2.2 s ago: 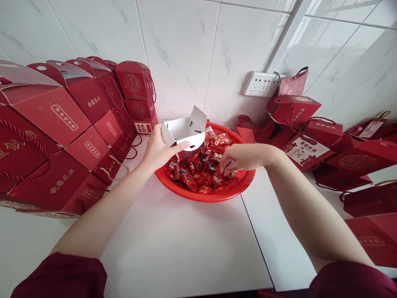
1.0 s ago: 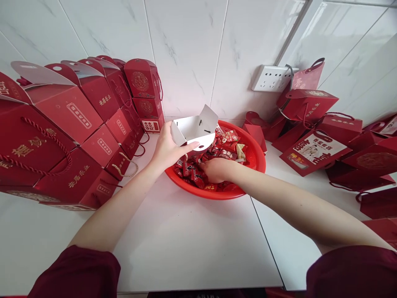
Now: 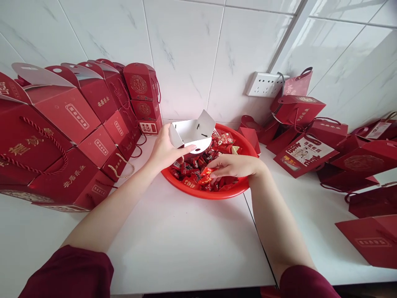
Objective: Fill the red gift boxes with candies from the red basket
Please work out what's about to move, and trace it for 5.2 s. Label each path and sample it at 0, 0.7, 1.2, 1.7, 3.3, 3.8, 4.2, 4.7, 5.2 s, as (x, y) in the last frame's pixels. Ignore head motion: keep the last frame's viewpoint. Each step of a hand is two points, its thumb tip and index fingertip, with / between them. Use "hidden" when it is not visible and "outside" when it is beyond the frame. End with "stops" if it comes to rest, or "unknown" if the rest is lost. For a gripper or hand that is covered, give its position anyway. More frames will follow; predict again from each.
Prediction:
small red gift box with white interior: (192, 139) (208, 162) (209, 167) (190, 138) (192, 138) (191, 139) (193, 140) (209, 162) (209, 160)
small orange-red wrapped candy: (205, 175) (254, 166) (205, 163) hidden hidden hidden hidden (208, 154) (205, 153)
dark red candy packet with gold print: hidden hidden hidden hidden hidden hidden (211, 170) (242, 200) (252, 244)
left hand: (194, 149)/(177, 126) (198, 184)/(205, 140) (196, 186)/(204, 142) (189, 135)/(178, 125) (189, 138)/(179, 125) (189, 139)/(179, 126) (193, 147)/(181, 125) (198, 182)/(204, 139) (201, 178)/(203, 138)
right hand: (211, 177)/(210, 181) (254, 174)/(235, 164) (232, 146)/(222, 144) (247, 141)/(238, 143) (192, 184)/(187, 187) (187, 187)/(196, 192) (213, 180)/(198, 173) (271, 160)/(277, 174) (241, 240)/(239, 233)

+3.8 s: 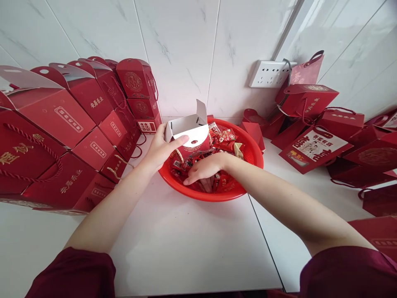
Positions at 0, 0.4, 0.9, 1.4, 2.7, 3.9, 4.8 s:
small red gift box with white interior: (190, 138) (192, 139) (209, 162) (209, 159) (209, 163) (200, 160) (211, 164)
dark red candy packet with gold print: hidden (211, 171) (244, 208) (255, 250) (229, 148) (201, 163) hidden
left hand: (187, 138)/(176, 124) (191, 147)/(178, 124) (198, 184)/(203, 138) (201, 179)/(202, 136) (200, 183)/(203, 141) (177, 132)/(176, 120) (199, 169)/(210, 146)
right hand: (186, 188)/(197, 192) (213, 181)/(197, 174) (277, 162)/(284, 180) (244, 245)/(242, 238) (234, 155)/(228, 130) (243, 154)/(240, 159) (248, 163)/(229, 159)

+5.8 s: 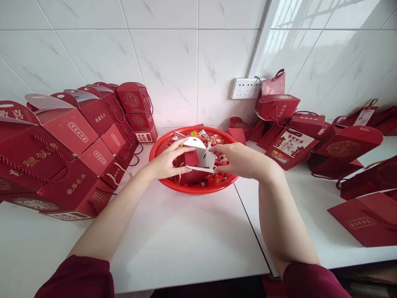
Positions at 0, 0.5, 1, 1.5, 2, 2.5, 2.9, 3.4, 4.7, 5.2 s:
small red gift box with white interior: (195, 163) (191, 165) (187, 166) (187, 168) (185, 164) (183, 148) (191, 134) (186, 146) (193, 156) (192, 156)
left hand: (191, 170)/(195, 150) (189, 165)/(190, 155) (187, 168)/(178, 125) (190, 171)/(195, 153) (189, 164)/(190, 142) (176, 145)/(164, 119) (188, 158)/(177, 126) (188, 157)/(178, 129) (193, 177)/(195, 150) (191, 175)/(195, 150)
right hand: (216, 168)/(209, 154) (207, 165)/(197, 157) (199, 164)/(194, 135) (197, 165)/(188, 159) (191, 157)/(182, 144) (187, 156)/(196, 123) (189, 152)/(207, 110) (188, 160)/(186, 139) (211, 178)/(197, 147) (209, 177)/(194, 146)

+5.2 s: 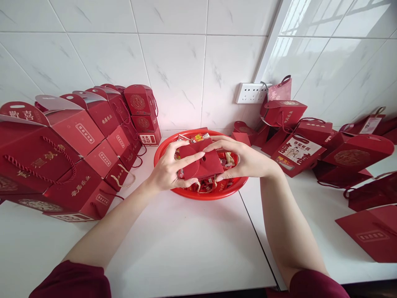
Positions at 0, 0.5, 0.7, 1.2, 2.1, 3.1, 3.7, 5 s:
small red gift box with white interior: (200, 161) (140, 119) (146, 136) (147, 144) hidden (143, 140) stops
left hand: (198, 180)/(202, 154) (132, 116)/(121, 108) (150, 133)/(139, 125) (154, 144)/(151, 136) (168, 130)/(171, 132) unknown
right hand: (217, 183)/(203, 151) (218, 149)/(215, 123) (214, 152)/(209, 127) (212, 154)/(206, 131) (208, 160)/(207, 164) (219, 210)/(222, 226) (221, 209)/(228, 222) (219, 183)/(215, 190)

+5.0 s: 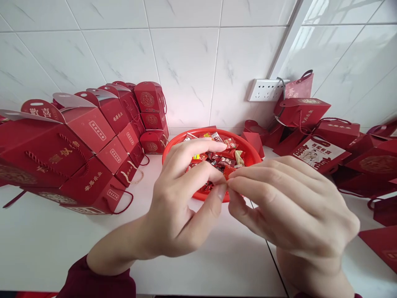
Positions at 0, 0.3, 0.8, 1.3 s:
left hand: (221, 187)/(228, 192) (221, 190)/(227, 203) (216, 190)/(226, 198) (224, 196)/(232, 205)
right hand: (235, 190)/(231, 197) (239, 196)/(234, 211) (234, 196)/(227, 204) (237, 194)/(245, 208)

